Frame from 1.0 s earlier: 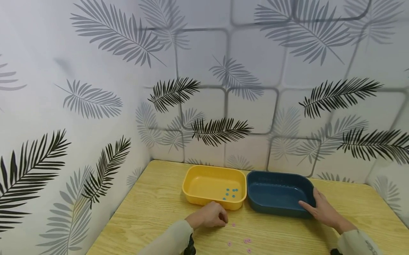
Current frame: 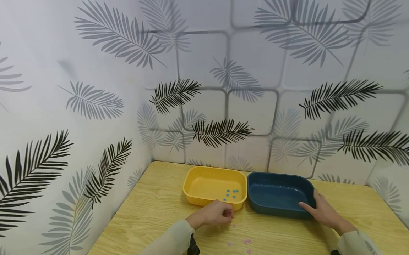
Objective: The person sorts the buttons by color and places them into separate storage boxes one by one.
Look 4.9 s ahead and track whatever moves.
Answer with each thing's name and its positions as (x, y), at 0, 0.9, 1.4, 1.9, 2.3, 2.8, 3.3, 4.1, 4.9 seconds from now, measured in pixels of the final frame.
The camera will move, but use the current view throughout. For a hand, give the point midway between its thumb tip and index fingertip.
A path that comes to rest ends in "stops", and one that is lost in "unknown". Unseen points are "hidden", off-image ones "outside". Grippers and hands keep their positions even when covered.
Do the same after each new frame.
small pink button: (231, 220) (246, 209) (254, 201) (257, 195) (259, 193) (259, 191) (261, 191) (255, 200) (255, 200)
left hand: (231, 212) (245, 203) (252, 194) (255, 190) (256, 188) (256, 186) (258, 186) (257, 183) (250, 202)

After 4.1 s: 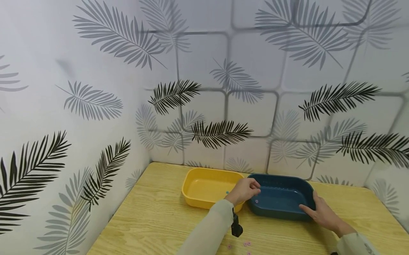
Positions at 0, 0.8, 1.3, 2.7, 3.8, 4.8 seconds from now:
small pink button: (229, 247) (229, 247) (229, 247) (230, 247) (241, 229) (256, 200)
left hand: (257, 185) (249, 204) (231, 227) (230, 237) (240, 221) (254, 194)

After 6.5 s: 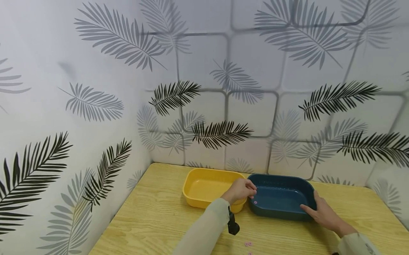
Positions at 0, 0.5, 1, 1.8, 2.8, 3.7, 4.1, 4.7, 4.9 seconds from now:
small pink button: (234, 228) (234, 228) (234, 228) (234, 228) (234, 228) (235, 228) (235, 227) (241, 222) (245, 217)
left hand: (253, 187) (254, 186) (252, 188) (239, 215) (234, 221) (233, 221) (233, 219) (240, 213) (244, 210)

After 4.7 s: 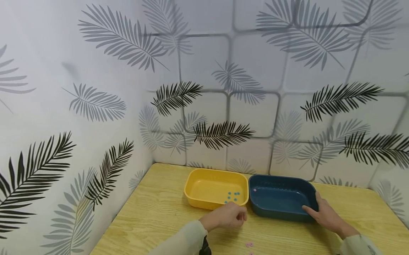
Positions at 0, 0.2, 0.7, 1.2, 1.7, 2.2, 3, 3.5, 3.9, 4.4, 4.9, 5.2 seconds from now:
small pink button: (243, 222) (246, 218) (254, 205) (259, 202) (259, 199) (257, 196) (258, 194) (257, 198) hidden hidden hidden hidden
left hand: (242, 214) (245, 210) (252, 199) (256, 197) (257, 193) (255, 190) (256, 188) (255, 188) (254, 189) (253, 207) (248, 226) (248, 234)

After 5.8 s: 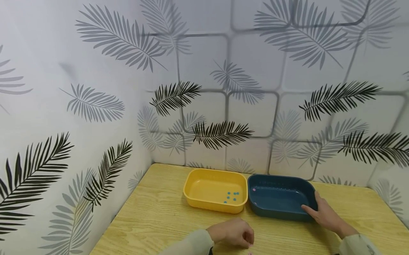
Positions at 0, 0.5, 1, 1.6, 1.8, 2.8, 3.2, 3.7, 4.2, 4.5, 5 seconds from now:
small pink button: (247, 245) (247, 245) (248, 244) (248, 243) (247, 240) (260, 219) (265, 210) (265, 200) (266, 199) stops
left hand: (248, 236) (245, 233) (246, 233) (244, 233) (243, 230) (258, 213) (262, 204) (263, 195) stops

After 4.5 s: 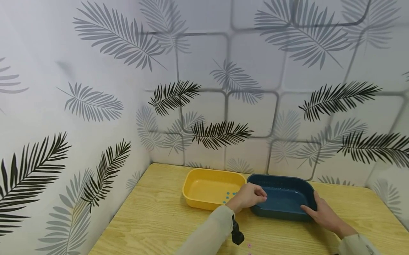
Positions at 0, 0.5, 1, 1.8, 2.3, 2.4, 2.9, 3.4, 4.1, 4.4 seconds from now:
small pink button: (266, 198) (266, 197) (265, 196) (264, 203) (263, 207) stops
left hand: (263, 193) (262, 192) (262, 190) (261, 198) (255, 214) (253, 217) (247, 233) (249, 236) stops

